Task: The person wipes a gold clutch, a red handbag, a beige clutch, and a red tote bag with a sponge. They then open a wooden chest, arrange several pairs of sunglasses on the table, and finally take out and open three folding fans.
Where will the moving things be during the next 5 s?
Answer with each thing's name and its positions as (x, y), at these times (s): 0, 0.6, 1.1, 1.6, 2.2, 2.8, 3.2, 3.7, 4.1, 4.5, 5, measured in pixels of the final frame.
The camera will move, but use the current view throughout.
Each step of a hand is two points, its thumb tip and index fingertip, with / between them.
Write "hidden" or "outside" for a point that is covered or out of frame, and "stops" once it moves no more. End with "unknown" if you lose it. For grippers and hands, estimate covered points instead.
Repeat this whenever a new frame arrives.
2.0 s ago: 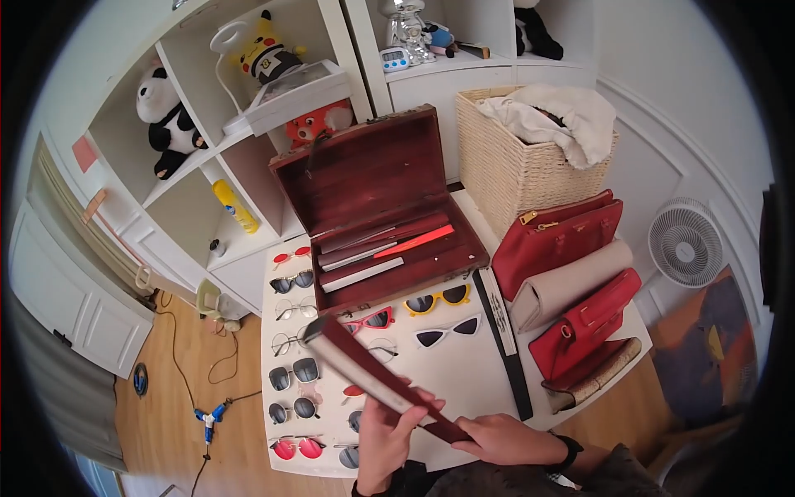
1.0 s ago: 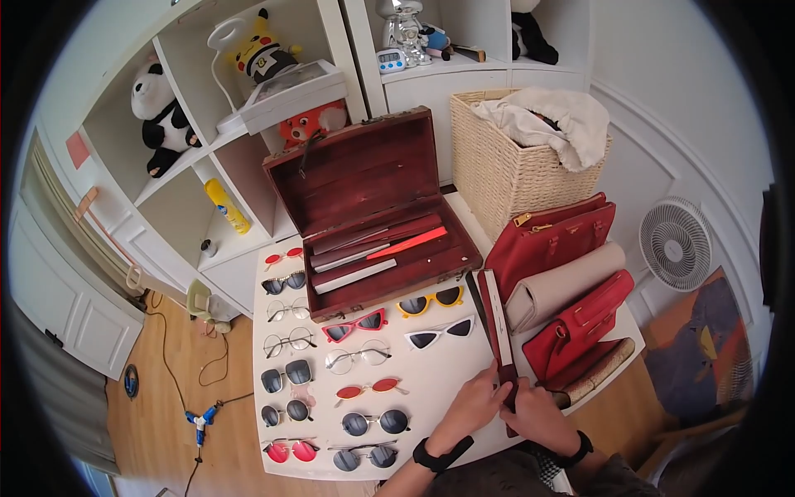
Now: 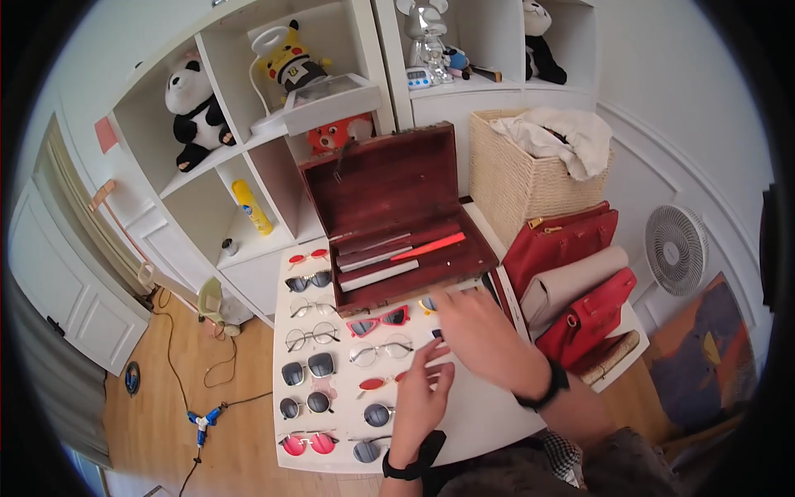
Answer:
white folding fan with black character: (397, 267) (397, 267) (344, 223) (261, 386) (307, 353) (348, 338) (347, 336) (350, 334) (348, 332) (439, 227) (446, 198)
left hand: (450, 364)/(436, 341) (400, 393)/(387, 372) (383, 374)/(374, 355) (309, 406)/(296, 391) (375, 398)/(353, 367) (419, 385)/(395, 371) (418, 378)/(391, 368) (416, 380)/(392, 374) (420, 387)/(392, 372) (392, 388)/(361, 360) (393, 387)/(383, 368)
right hand: (446, 320)/(442, 301) (422, 253)/(423, 251) (395, 239)/(398, 227) (340, 423)/(345, 409) (396, 407)/(397, 372) (432, 386)/(430, 420) (432, 382)/(430, 418) (430, 383)/(423, 414) (438, 373)/(420, 402) (494, 361)/(486, 373) (541, 275)/(525, 267)

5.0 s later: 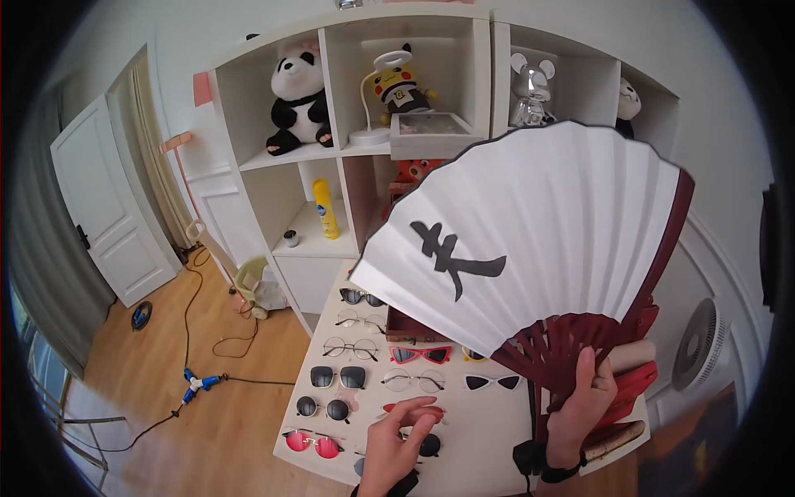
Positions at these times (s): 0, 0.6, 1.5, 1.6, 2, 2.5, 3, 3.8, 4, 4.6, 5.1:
white folding fan with black character: (534, 267) (413, 310) (413, 271) (414, 272) (403, 287) (402, 289) (404, 289) (404, 294) (406, 296) (402, 299) (398, 312)
left hand: (432, 416)/(427, 397) (431, 420)/(408, 394) (419, 382)/(406, 363) (418, 382)/(404, 362) (412, 397)/(401, 378) (415, 401)/(410, 377) (414, 403)/(417, 374) (414, 404)/(416, 381) (419, 405)/(419, 381) (425, 406)/(423, 401) (422, 425)/(416, 397)
right hand: (589, 350)/(578, 341) (523, 348)/(507, 342) (479, 351)/(475, 323) (480, 356)/(477, 324) (469, 374)/(462, 342) (471, 386)/(468, 344) (466, 391)/(465, 346) (452, 408)/(449, 369) (449, 399)/(456, 362) (442, 414)/(439, 393) (434, 435)/(427, 417)

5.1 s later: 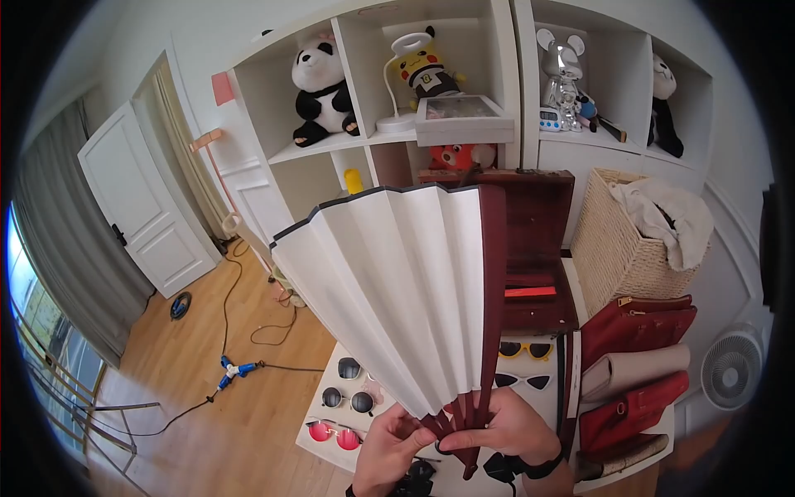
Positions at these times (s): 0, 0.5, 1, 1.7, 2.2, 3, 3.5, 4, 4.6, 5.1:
white folding fan with black character: (416, 311) (415, 312) (408, 329) (377, 341) (345, 380) (502, 378) (564, 406) (557, 408) (552, 405) (550, 433)
left hand: (433, 430)/(432, 400) (434, 428)/(429, 399) (446, 429)/(438, 410) (418, 401)/(389, 376) (401, 414)/(377, 394) (521, 425)/(496, 402) (536, 407)/(547, 390) (505, 406)/(508, 389) (522, 430)/(529, 408) (520, 433)/(529, 412)
right hand: (441, 443)/(438, 423) (443, 428)/(456, 417) (448, 438)/(461, 418) (437, 421)/(445, 399) (434, 435)/(425, 409) (511, 458)/(523, 442) (548, 459)/(562, 448) (545, 454)/(559, 444) (549, 453)/(555, 445) (537, 414)/(546, 404)

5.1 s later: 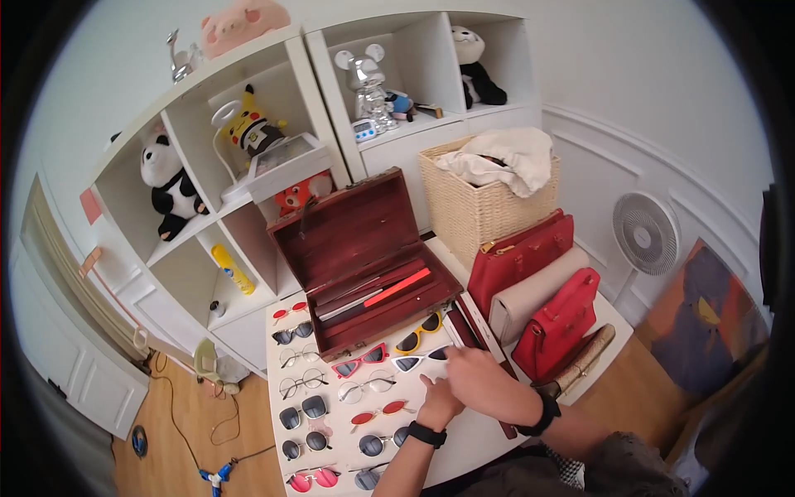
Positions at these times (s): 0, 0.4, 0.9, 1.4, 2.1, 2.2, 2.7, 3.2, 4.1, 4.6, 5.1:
red CHINA folding fan: (379, 297) (379, 297) (377, 304) (332, 256) (252, 398) (238, 426) (222, 445) (303, 376) (377, 271) (325, 313) (316, 334)
left hand: (466, 398)/(463, 378) (469, 399)/(466, 384) (470, 389)/(468, 383) (404, 373)/(382, 344) (285, 432)/(282, 421) (270, 441)/(271, 430) (268, 460)/(262, 448) (386, 436)/(369, 411) (387, 422)/(386, 408) (318, 427)/(313, 412) (357, 429)/(344, 415)
right hand: (451, 374)/(454, 362) (374, 270)/(376, 270) (398, 288)/(399, 280) (352, 221)/(351, 221) (274, 373)/(273, 355) (298, 443)/(316, 429) (299, 470)/(318, 482) (404, 427)/(407, 441) (524, 341)/(487, 331) (431, 363)/(426, 355) (401, 399)/(395, 380)

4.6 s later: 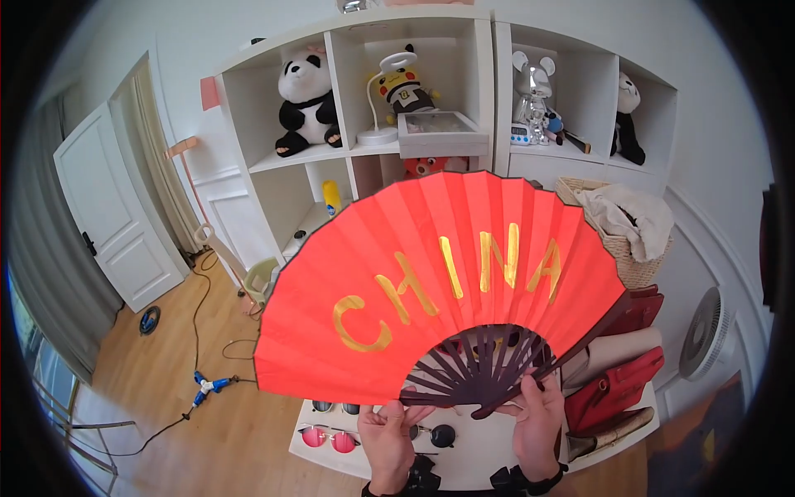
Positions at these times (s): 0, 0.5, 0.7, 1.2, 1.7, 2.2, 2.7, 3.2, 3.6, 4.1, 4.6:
red CHINA folding fan: (453, 292) (432, 306) (423, 320) (423, 325) (436, 329) (449, 336) (430, 352) (441, 344) (402, 373) (430, 384) (440, 412)
left hand: (394, 398)/(392, 381) (429, 414)/(422, 396) (458, 420)/(448, 404) (458, 423)/(456, 414) (455, 428)/(451, 423) (466, 435)/(456, 430) (443, 426)/(439, 415) (439, 424)/(433, 405) (419, 418)/(408, 406) (434, 425)/(420, 426) (430, 434)/(426, 426)
right hand: (532, 377)/(527, 368) (487, 400)/(486, 380) (469, 414)/(467, 398) (465, 421)/(471, 402) (466, 424)/(479, 413) (461, 419)/(475, 411) (460, 433)/(466, 417) (454, 443)/(466, 432) (455, 448)/(465, 433) (447, 452)/(451, 435) (464, 449)/(458, 418)

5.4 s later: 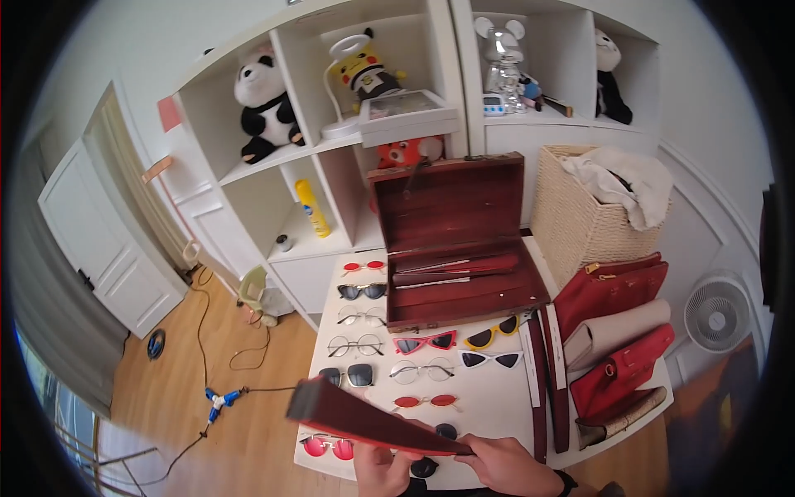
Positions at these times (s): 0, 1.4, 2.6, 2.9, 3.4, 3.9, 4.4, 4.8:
red CHINA folding fan: (379, 426) (550, 376) (540, 389) stops
silvery white folding fan with dark ribs: (447, 280) (447, 280) (447, 280) (453, 278) (452, 287) (347, 330) (262, 408) (261, 391)
left hand: (432, 445)/(424, 424) (541, 436)/(538, 413) (466, 433)/(463, 402) (449, 432)/(447, 403) (446, 432)/(442, 409) (368, 384)/(357, 365) (313, 421)/(306, 409) (326, 420)/(317, 407)
right hand: (463, 461)/(454, 436) (554, 421)/(573, 411) (468, 269)/(467, 268) (478, 274)/(477, 272) (474, 284)/(475, 274) (376, 335)/(374, 339) (339, 420)/(334, 425) (363, 434)/(361, 423)

